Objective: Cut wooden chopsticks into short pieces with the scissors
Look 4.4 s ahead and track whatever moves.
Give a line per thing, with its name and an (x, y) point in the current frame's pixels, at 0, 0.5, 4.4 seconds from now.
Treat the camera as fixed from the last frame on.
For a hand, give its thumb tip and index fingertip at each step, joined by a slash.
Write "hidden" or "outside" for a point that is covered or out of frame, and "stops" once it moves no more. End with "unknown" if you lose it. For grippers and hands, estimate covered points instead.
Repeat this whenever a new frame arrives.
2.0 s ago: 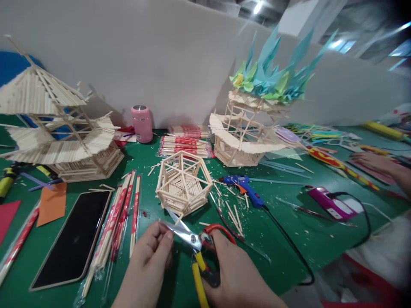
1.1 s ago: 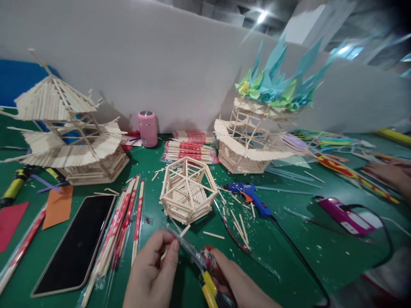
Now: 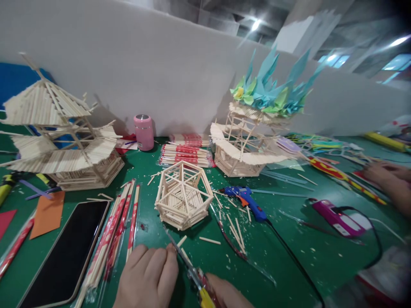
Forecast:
short wooden chopstick piece: (179, 246) (178, 244) (171, 266)
left hand: (170, 258)/(176, 253) (170, 254)/(177, 252) (172, 266)/(178, 261)
right hand: (189, 281)/(191, 298) (190, 268)/(193, 306) outside/(208, 263)

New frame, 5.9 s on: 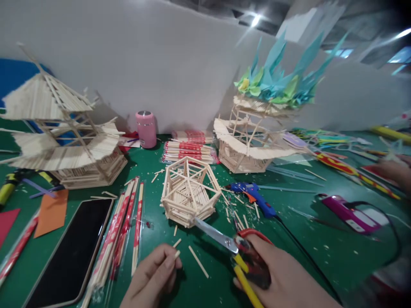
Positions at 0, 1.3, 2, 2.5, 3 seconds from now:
red and yellow handled scissors: (239, 252) (257, 245) (260, 237) stops
short wooden chopstick piece: hidden (154, 241) (178, 243) (181, 249) (185, 256)
clear and red plastic chopstick wrapper: (238, 222) (238, 222) (238, 220) (259, 196) (255, 205)
right hand: (237, 276)/(237, 260) (265, 258)/(255, 238) (243, 222)/(240, 218) (262, 182)/(262, 185) (253, 192)/(249, 188)

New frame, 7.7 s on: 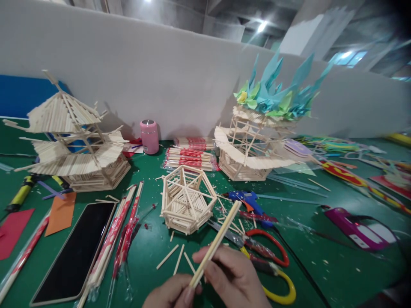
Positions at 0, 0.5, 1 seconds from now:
long wooden chopstick: (213, 246) (169, 238) (136, 232)
long wooden chopstick: (216, 247) (214, 252) (202, 270)
right hand: (206, 259)/(195, 260) (213, 264)/(230, 292) (213, 290)/(221, 302)

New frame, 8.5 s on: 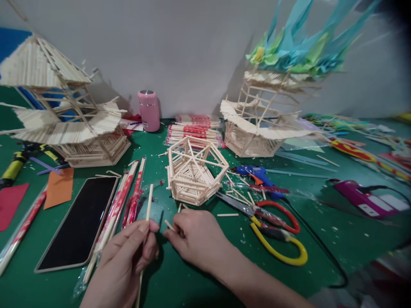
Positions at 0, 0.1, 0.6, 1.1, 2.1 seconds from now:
red and yellow handled scissors: (260, 219) (260, 219) (264, 220) (260, 220) (245, 245)
short wooden chopstick piece: (170, 226) (171, 226) (164, 265) (164, 265) hidden
long wooden chopstick: (145, 235) (146, 237) (148, 243) (107, 243) (176, 216)
left hand: (155, 216)/(159, 227) (153, 217)/(161, 226) (155, 222)/(162, 230) (113, 216)/(122, 224) (177, 222)/(187, 225)
right hand: (167, 231)/(175, 240) (170, 228)/(177, 233) (272, 228)/(267, 221) (283, 237)/(275, 218) (252, 275)/(244, 223)

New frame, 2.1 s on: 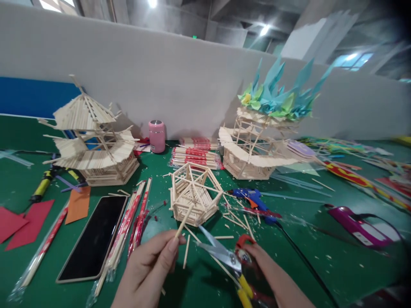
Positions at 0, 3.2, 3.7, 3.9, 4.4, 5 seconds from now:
red and yellow handled scissors: (238, 267) (217, 277) (219, 278) (219, 283) stops
long wooden chopstick: (177, 237) hidden (193, 246) (193, 248) (193, 245) (192, 243)
right hand: (243, 297)/(237, 246) (215, 303)/(208, 271) outside/(210, 270) outside/(209, 269) (210, 299)/(207, 272) (205, 297)/(205, 270)

